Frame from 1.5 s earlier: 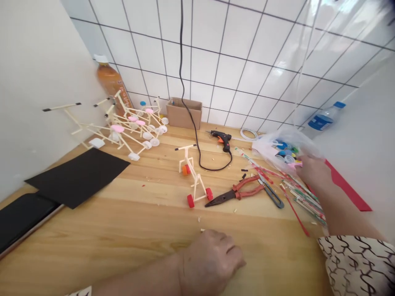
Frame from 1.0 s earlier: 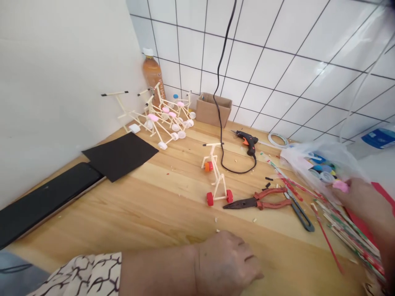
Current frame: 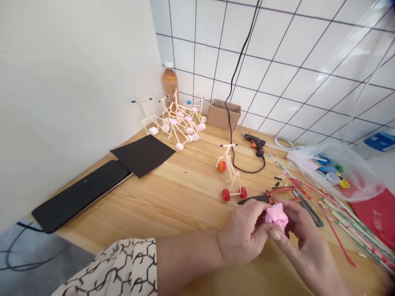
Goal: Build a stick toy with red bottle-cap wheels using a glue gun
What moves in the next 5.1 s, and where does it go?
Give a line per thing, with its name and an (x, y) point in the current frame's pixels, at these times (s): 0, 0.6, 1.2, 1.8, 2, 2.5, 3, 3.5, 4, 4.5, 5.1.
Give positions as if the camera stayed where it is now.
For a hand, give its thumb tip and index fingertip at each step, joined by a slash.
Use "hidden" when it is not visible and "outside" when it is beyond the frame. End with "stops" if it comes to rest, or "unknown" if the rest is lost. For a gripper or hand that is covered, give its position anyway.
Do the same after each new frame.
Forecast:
lump of pink clay: (276, 217) (272, 222) (276, 222) (272, 220) (270, 218) (269, 221) (272, 226) (273, 226) (272, 234) (269, 234) (266, 239)
pink clay scrap with blue marks: hidden hidden hidden hidden hidden hidden (281, 222) (279, 222) (275, 227) (271, 223) (275, 212)
left hand: (279, 227)/(277, 210) (268, 218)/(273, 228) (271, 222)/(272, 216) (271, 222)/(269, 219) (267, 218)/(268, 220) (265, 220)/(268, 219) (270, 221)/(274, 218) (275, 228)/(271, 222) (273, 230)/(267, 239) (264, 225)/(263, 231) (264, 235)/(265, 242)
right hand: (273, 227)/(277, 206) (279, 227)/(272, 214) (283, 220)/(270, 218) (274, 231)/(277, 216) (274, 225)/(271, 218) (281, 216)/(271, 223) (283, 210)/(272, 219) (282, 209)/(274, 225) (280, 217)/(271, 231) (271, 218)/(267, 226) (280, 209)/(272, 215)

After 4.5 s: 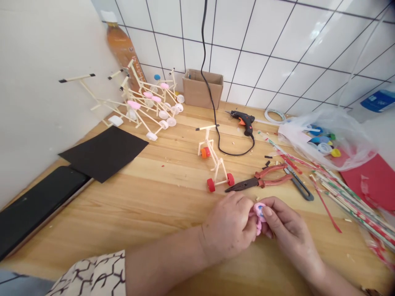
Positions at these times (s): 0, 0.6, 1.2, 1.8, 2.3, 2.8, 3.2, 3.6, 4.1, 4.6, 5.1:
lump of pink clay: (259, 224) (256, 227) (256, 232) (248, 224) (249, 224) (248, 226) (255, 226) (246, 227) (244, 231) (245, 245) (247, 235)
pink clay scrap with blue marks: (260, 211) (265, 198) (262, 209) outside hidden hidden hidden hidden hidden hidden hidden
left hand: (253, 214)/(252, 220) (254, 223)/(254, 230) (260, 214)/(263, 210) unknown
right hand: (261, 206)/(257, 214) (270, 195)/(262, 201) (259, 220)/(252, 204) (248, 228)/(243, 206) (248, 227)/(248, 212) (247, 225)/(251, 220) (251, 228)/(248, 213) (248, 231)/(245, 213) (251, 227)/(244, 208) (250, 232)/(243, 212) (254, 224)/(248, 208)

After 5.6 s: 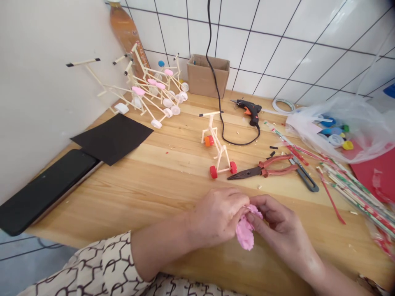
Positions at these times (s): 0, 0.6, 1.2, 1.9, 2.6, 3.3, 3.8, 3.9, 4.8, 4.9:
lump of pink clay: (247, 228) (252, 220) (251, 217) (250, 218) (259, 223) (254, 224) (261, 212) (259, 212) (264, 205) (261, 208)
left hand: (247, 206)/(247, 215) (253, 202)/(254, 207) (249, 207)/(245, 209) (245, 208)/(244, 213) (251, 208)/(248, 212) (247, 212)/(244, 221) (252, 196)/(257, 200) (251, 192)/(255, 200) (254, 199)/(253, 198) (254, 199)/(249, 200)
right hand: (248, 212)/(245, 212) (252, 207)/(251, 205) (254, 211)/(253, 207) (254, 210)/(252, 205) (258, 208)/(259, 205) (255, 213)/(255, 211) (263, 201)/(258, 193) (261, 200)/(256, 193) (261, 205)/(255, 181) (259, 216)/(254, 184)

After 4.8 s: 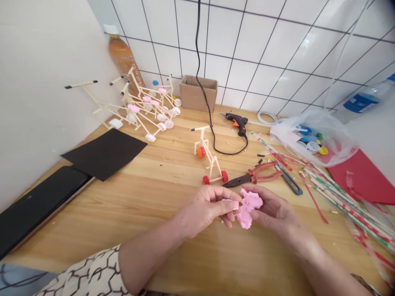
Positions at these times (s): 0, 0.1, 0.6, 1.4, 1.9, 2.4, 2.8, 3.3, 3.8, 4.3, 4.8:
lump of pink clay: (249, 209) (246, 210) (248, 203) (245, 213) (243, 221) (285, 174) (319, 148) (320, 150) (322, 157) stops
small piece of pink clay: (235, 206) (233, 205) (230, 201) (223, 206) (227, 205) (230, 205) (230, 207) (239, 212) (238, 212) (242, 220) (240, 207)
left hand: (242, 204)/(242, 203) (242, 204)/(239, 206) (237, 196)/(235, 197) (244, 206)/(233, 220) (244, 210)/(232, 222) (244, 210)/(237, 216) (242, 211)/(238, 218) (244, 205)/(245, 214) (243, 203)/(244, 214) (249, 221)/(253, 202) (246, 215)/(254, 203)
right hand: (250, 210)/(244, 188) (248, 220)/(243, 190) (248, 208)/(246, 189) (247, 215)/(243, 219) (244, 223)/(236, 212) (287, 174)/(285, 177) (315, 145)/(324, 150) (311, 137)/(319, 149) (239, 221)/(232, 201) (239, 222)/(237, 227) (242, 209)/(237, 212)

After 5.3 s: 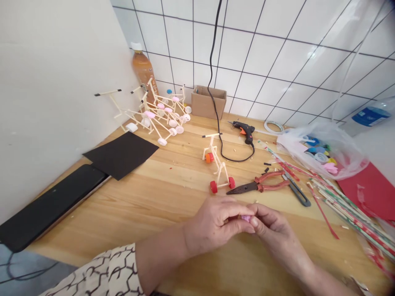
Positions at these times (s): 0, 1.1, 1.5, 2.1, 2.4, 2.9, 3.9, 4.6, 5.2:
small piece of pink clay: (246, 218) (246, 222) (244, 212) (246, 211) (246, 212) (245, 218) (245, 210) (244, 213) (241, 206)
left hand: (256, 227)/(257, 219) (250, 221)/(250, 229) (250, 217)/(250, 214) (251, 219)/(252, 215) (251, 219)/(250, 213) (252, 221)/(252, 222) (253, 219)/(251, 210) (249, 214)/(252, 218) (241, 210)/(245, 209)
right hand: (248, 219)/(245, 226) (248, 216)/(249, 228) (251, 207)/(245, 217) (250, 211)/(248, 218) (251, 205)/(244, 219) (249, 216)/(248, 222) (248, 206)/(244, 213) (246, 217)/(245, 222) (248, 207)/(240, 208)

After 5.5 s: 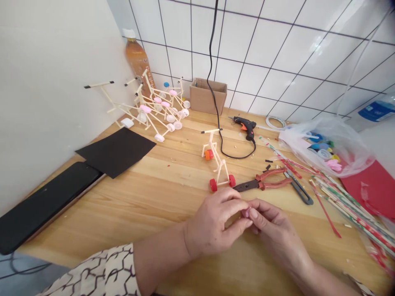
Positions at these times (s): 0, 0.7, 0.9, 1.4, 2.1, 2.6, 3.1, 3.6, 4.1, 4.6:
left hand: (249, 219)/(254, 211) (250, 218)/(253, 207) (255, 225)/(256, 206) (254, 222)/(258, 216) (254, 222)/(256, 214) (256, 225)/(255, 217) (253, 219)/(258, 216) (254, 216)/(256, 213) (252, 223)/(256, 222) (251, 218)/(253, 214)
right hand: (248, 211)/(244, 215) (252, 205)/(244, 216) (252, 207)/(247, 217) (249, 215)/(246, 222) (257, 205)/(249, 219) (250, 213)/(250, 225) (251, 212)/(248, 222) (262, 204)/(248, 216) (246, 218)/(246, 229) (258, 206)/(250, 222)

